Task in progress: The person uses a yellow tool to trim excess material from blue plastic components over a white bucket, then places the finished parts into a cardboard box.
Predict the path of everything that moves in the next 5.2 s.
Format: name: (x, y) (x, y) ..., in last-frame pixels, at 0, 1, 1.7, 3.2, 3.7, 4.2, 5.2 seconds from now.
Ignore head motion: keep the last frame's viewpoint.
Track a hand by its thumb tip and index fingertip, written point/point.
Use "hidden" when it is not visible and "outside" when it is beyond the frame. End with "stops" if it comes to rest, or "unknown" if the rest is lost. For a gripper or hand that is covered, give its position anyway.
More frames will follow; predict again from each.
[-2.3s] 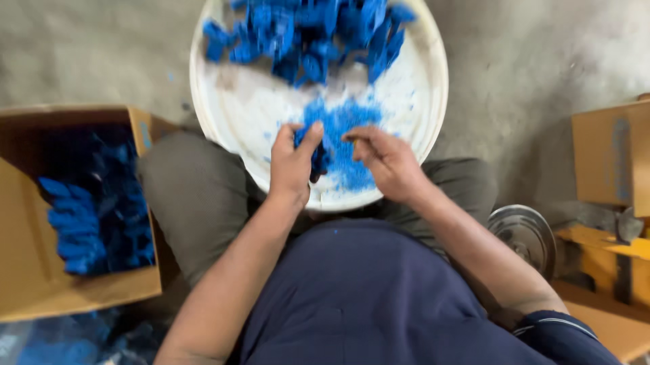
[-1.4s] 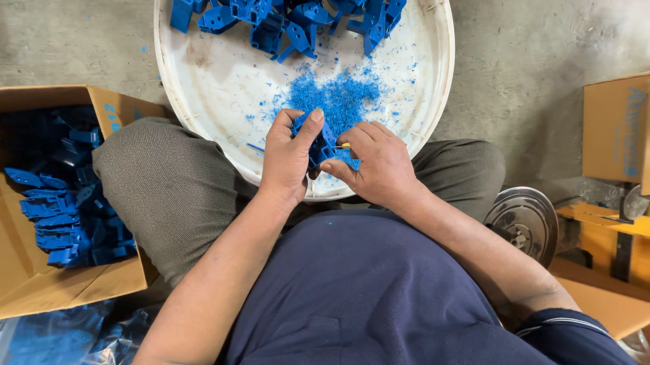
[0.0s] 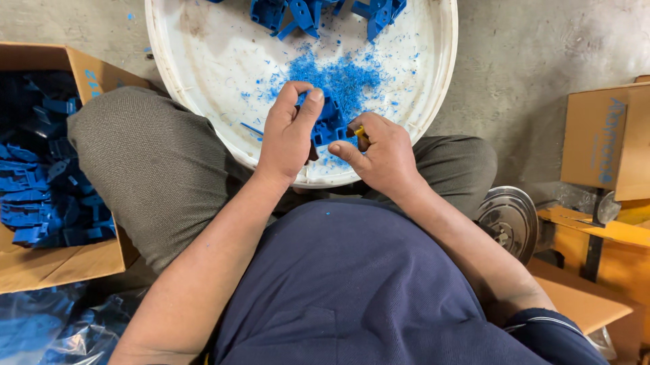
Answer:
blue plastic housing part: (326, 124) (327, 129) (325, 116) (320, 130) (319, 128) (321, 125) (331, 137)
yellow utility knife: (359, 132) (347, 151) (357, 128) (337, 116) (344, 144) (348, 133) (351, 131)
right hand: (327, 151)/(353, 135) (324, 157)/(352, 159) (330, 138)/(347, 126) (335, 111)/(344, 115) (327, 158)/(339, 144) (324, 150)/(337, 129) (321, 167)/(341, 129)

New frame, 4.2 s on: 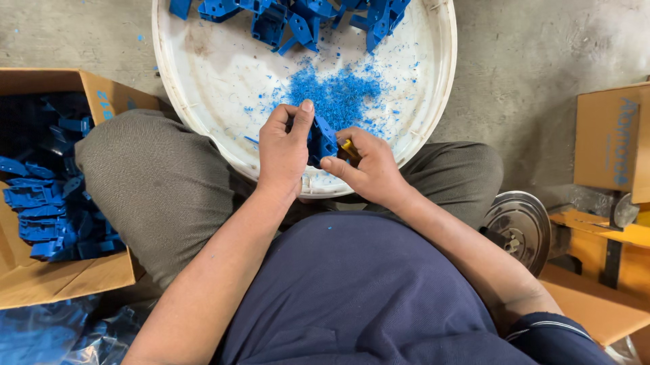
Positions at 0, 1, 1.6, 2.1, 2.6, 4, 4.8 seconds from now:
blue plastic housing part: (321, 140) (331, 151) (331, 154) (359, 122) (280, 108) (284, 123) (286, 124)
yellow utility knife: (347, 147) (350, 145) (356, 142) (387, 147) (351, 133) (302, 142) (307, 139)
left hand: (307, 104)/(309, 124) (322, 117)/(319, 122) (325, 117)/(320, 106) (312, 102)/(309, 105) (264, 85)/(274, 96) (276, 104)/(269, 106) (274, 102)/(272, 105)
right hand: (325, 164)/(336, 143) (322, 181)/(341, 142) (336, 158)/(345, 140) (366, 125)/(367, 127) (348, 121)/(331, 96) (314, 160)/(307, 147) (316, 156)/(310, 141)

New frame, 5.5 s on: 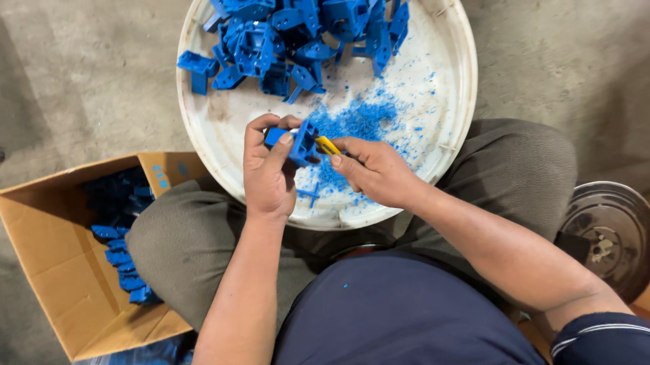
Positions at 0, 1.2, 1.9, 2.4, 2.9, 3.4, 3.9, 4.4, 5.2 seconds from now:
blue plastic housing part: (298, 142) (296, 158) (296, 156) (298, 156) (295, 155) (329, 152) (276, 132) (303, 164) (309, 168)
yellow utility knife: (329, 147) (319, 173) (320, 165) (320, 168) (343, 147) (346, 138) (343, 115) (327, 173) (326, 174)
left hand: (285, 139)/(276, 126) (284, 142)/(278, 148) (284, 141)/(281, 147) (285, 141)/(281, 148) (281, 136)/(278, 145) (351, 168)/(324, 127) (318, 155)/(290, 121) (328, 194)/(317, 153) (335, 195)/(322, 156)
right hand: (330, 165)/(322, 152) (327, 184)/(324, 174) (330, 180)/(328, 168) (329, 182)/(327, 170) (339, 163)/(344, 159) (343, 141)/(338, 150) (351, 128)/(345, 109) (336, 176)/(332, 163) (335, 180)/(334, 166)

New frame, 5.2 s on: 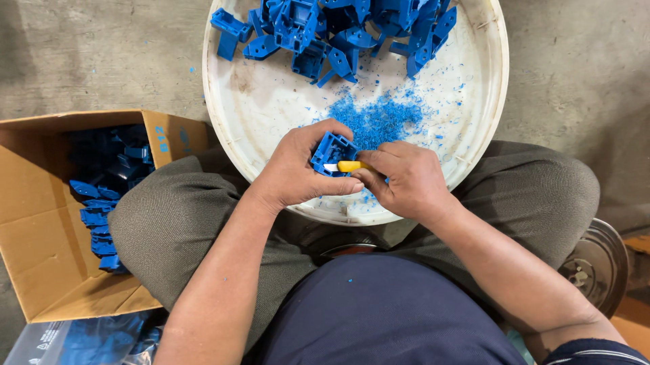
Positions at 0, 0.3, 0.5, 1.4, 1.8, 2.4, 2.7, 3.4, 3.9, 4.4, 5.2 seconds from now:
blue plastic housing part: (334, 156) (331, 150) (330, 144) (328, 140) (331, 149) stops
yellow utility knife: (348, 166) (348, 158) (349, 153) (355, 144) (358, 155) (356, 154) stops
left hand: (358, 190)/(349, 146) (368, 174)/(347, 141) (369, 166)/(346, 136) (371, 161)/(342, 127) (366, 179)/(347, 136) (367, 177)/(347, 135) (367, 169)/(344, 134) (370, 165)/(341, 133) (368, 173)/(340, 134) (367, 174)/(345, 137) (365, 166)/(339, 128)
right hand: (356, 174)/(359, 159) (364, 170)/(360, 150) (362, 166)/(360, 147) (364, 154)/(364, 150) (363, 162)/(368, 153) (362, 163)/(366, 151) (363, 167)/(358, 149) (362, 162)/(358, 145) (365, 162)/(361, 148) (363, 161)/(362, 148) (365, 155)/(362, 152)

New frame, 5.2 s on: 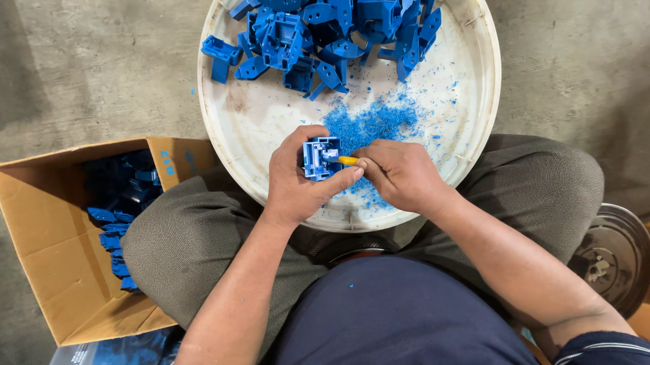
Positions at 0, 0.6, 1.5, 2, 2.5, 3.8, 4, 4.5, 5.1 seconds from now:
left hand: (357, 174)/(329, 139) (358, 177)/(334, 144) (354, 172)/(329, 143) (345, 169)/(326, 137) (344, 171)/(331, 142) (361, 171)/(330, 137) (363, 173)/(331, 139) (364, 172)/(335, 144) (356, 170)/(328, 138)
right hand: (358, 163)/(356, 159) (356, 166)/(354, 156) (356, 168)/(351, 149) (358, 152)/(367, 162) (353, 157)/(363, 164) (352, 149)/(355, 164) (352, 150)/(353, 164) (354, 162)/(356, 166) (356, 156)/(359, 155)

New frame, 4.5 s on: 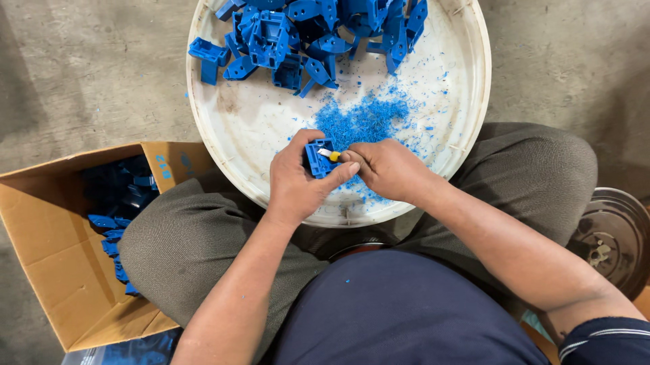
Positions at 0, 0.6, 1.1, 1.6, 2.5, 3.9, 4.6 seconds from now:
left hand: (354, 169)/(326, 143) (346, 167)/(318, 137) (352, 170)/(322, 138) (347, 170)/(317, 133) (341, 174)/(321, 140) (334, 184)/(324, 144) (331, 186)/(326, 147)
right hand: (346, 160)/(348, 164) (346, 154)/(349, 152) (344, 155)/(343, 150) (346, 153)/(346, 146) (342, 161)/(342, 153) (344, 167)/(342, 153) (342, 177)/(342, 157)

